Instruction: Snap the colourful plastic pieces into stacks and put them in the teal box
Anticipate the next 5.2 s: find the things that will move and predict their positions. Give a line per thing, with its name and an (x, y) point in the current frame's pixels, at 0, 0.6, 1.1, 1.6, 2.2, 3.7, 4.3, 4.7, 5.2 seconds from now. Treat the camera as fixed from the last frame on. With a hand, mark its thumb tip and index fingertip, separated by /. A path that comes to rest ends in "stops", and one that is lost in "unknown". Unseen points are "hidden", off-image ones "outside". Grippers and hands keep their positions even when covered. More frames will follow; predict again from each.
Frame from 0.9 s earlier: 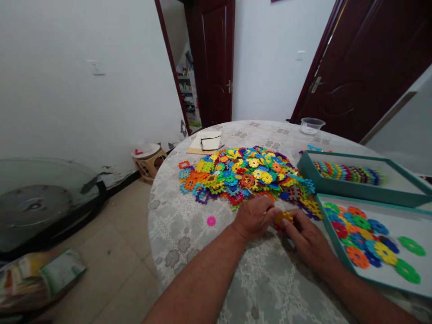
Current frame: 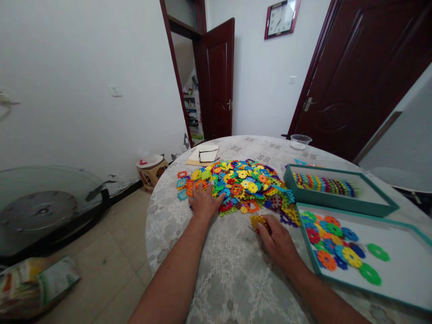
yellow and red stack of plastic pieces: (259, 221) (265, 218) (270, 217) (271, 215) (258, 224) (276, 227) (267, 235) (266, 232) (267, 246)
left hand: (223, 194)/(212, 185) (251, 213)/(244, 198) (242, 211)/(246, 204) (238, 202)/(241, 203) (253, 217)/(258, 219) (246, 221)/(248, 205) (244, 218)/(246, 216) (249, 224)/(251, 222) (254, 249)/(261, 242)
right hand: (261, 225)/(258, 225) (267, 220)/(264, 219) (271, 218)/(268, 216) (272, 219)/(273, 211) (263, 230)/(259, 216) (274, 229)/(271, 217) (268, 239)/(261, 223) (271, 243)/(262, 225) (274, 257)/(258, 232)

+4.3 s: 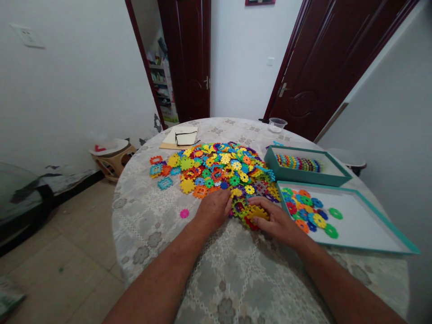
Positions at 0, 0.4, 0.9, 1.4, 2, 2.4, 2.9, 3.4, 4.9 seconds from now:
yellow and red stack of plastic pieces: (254, 215) (255, 213) (255, 225) (256, 225) (269, 214) (302, 154) (293, 161) hidden hidden
left hand: (231, 201)/(232, 200) (237, 207)/(239, 205) (243, 230)/(248, 222) (245, 230)/(247, 228) (244, 214)/(246, 214) (226, 195)/(228, 198) (218, 190)/(219, 193) (212, 185)/(213, 186) (232, 214)/(230, 205)
right hand: (256, 219)/(248, 205) (260, 222)/(251, 207) (263, 235)/(247, 214) (263, 238)/(252, 221) (273, 223)/(263, 212) (303, 161)/(307, 156) (289, 161)/(293, 165) (262, 197)/(259, 196) (253, 211)/(251, 212)

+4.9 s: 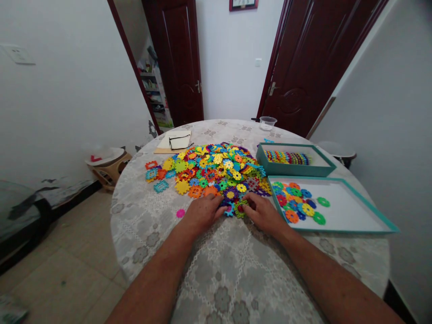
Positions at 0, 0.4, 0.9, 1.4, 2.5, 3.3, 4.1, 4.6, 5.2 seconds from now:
green, blue and purple stack of plastic pieces: (239, 209) (238, 209) (236, 208) (233, 210) (239, 242) (232, 215) (232, 217) (231, 216) (232, 213)
left hand: (225, 210)/(224, 202) (225, 218)/(224, 203) (221, 204)/(220, 201) (220, 206)/(222, 206) (221, 202)/(225, 201) (234, 218)/(235, 208) (231, 218)/(228, 212) (231, 220)/(229, 215) (228, 218)/(234, 205)
right hand: (244, 206)/(243, 207) (244, 207)/(242, 207) (243, 206)/(241, 209) (238, 209)/(233, 207) (245, 241)/(239, 232) (234, 219)/(235, 216) (250, 203)/(250, 199) (260, 194)/(255, 188) (240, 211)/(234, 209)

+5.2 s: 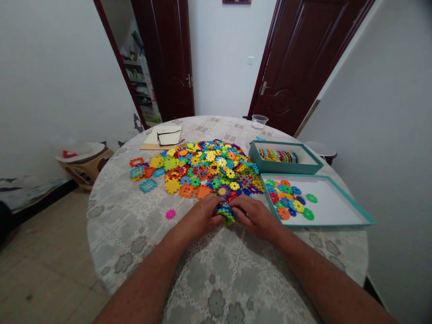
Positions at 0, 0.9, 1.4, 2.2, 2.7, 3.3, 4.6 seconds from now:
green, blue and purple stack of plastic pieces: (225, 212) (286, 149) (280, 156) hidden hidden hidden hidden
purple and red stack of plastic pieces: hidden hidden hidden (227, 202) (236, 190) (241, 191) (239, 206)
left hand: (222, 218)/(228, 204) (217, 203)/(220, 200) (210, 199)/(212, 197) (214, 204)/(219, 197) (218, 203)/(220, 189) (227, 213)/(225, 207) (224, 212)/(227, 208)
right hand: (234, 210)/(229, 209) (284, 150)/(286, 147) (280, 158)/(286, 159) (226, 200)/(226, 194) (241, 190)/(238, 192) (245, 187)/(243, 191) (237, 214)/(241, 206)

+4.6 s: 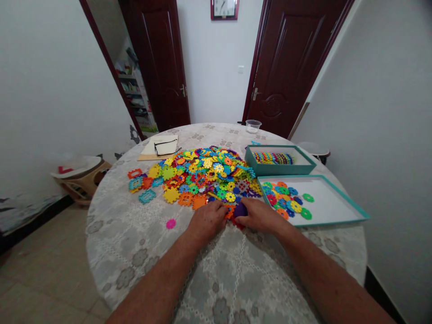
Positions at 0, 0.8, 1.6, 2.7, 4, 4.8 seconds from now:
purple and red stack of plastic pieces: (239, 211) (241, 209) (237, 201) (225, 207) (279, 158) hidden
left hand: (224, 218)/(227, 214) (224, 218)/(223, 213) (221, 204)/(218, 212) (230, 209)/(224, 207) (206, 200)/(206, 198) (215, 212)/(210, 198)
right hand: (237, 219)/(241, 210) (239, 218)/(238, 211) (237, 207)/(234, 202) (229, 217)/(223, 209) (279, 165)/(282, 166) (230, 211)/(224, 201)

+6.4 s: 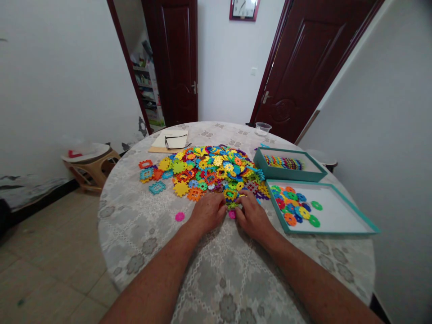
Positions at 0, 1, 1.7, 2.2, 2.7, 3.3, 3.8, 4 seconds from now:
orange and lime stack of plastic pieces: (234, 205) (231, 208) (244, 211) (242, 208) (239, 206) (236, 208) (234, 209) (230, 210)
left hand: (225, 208)/(225, 208) (228, 202)/(228, 194) (218, 201)/(220, 192) (217, 203)/(222, 192) (209, 197)/(215, 190) (220, 202)/(225, 196) (223, 197)/(223, 200) (224, 194)/(224, 199)
right hand: (239, 209)/(236, 205) (239, 202)/(241, 211) (245, 198)/(247, 198) (244, 201)/(245, 198) (244, 204)/(241, 198) (242, 205)/(239, 200) (241, 206)/(237, 203) (238, 208)/(236, 208)

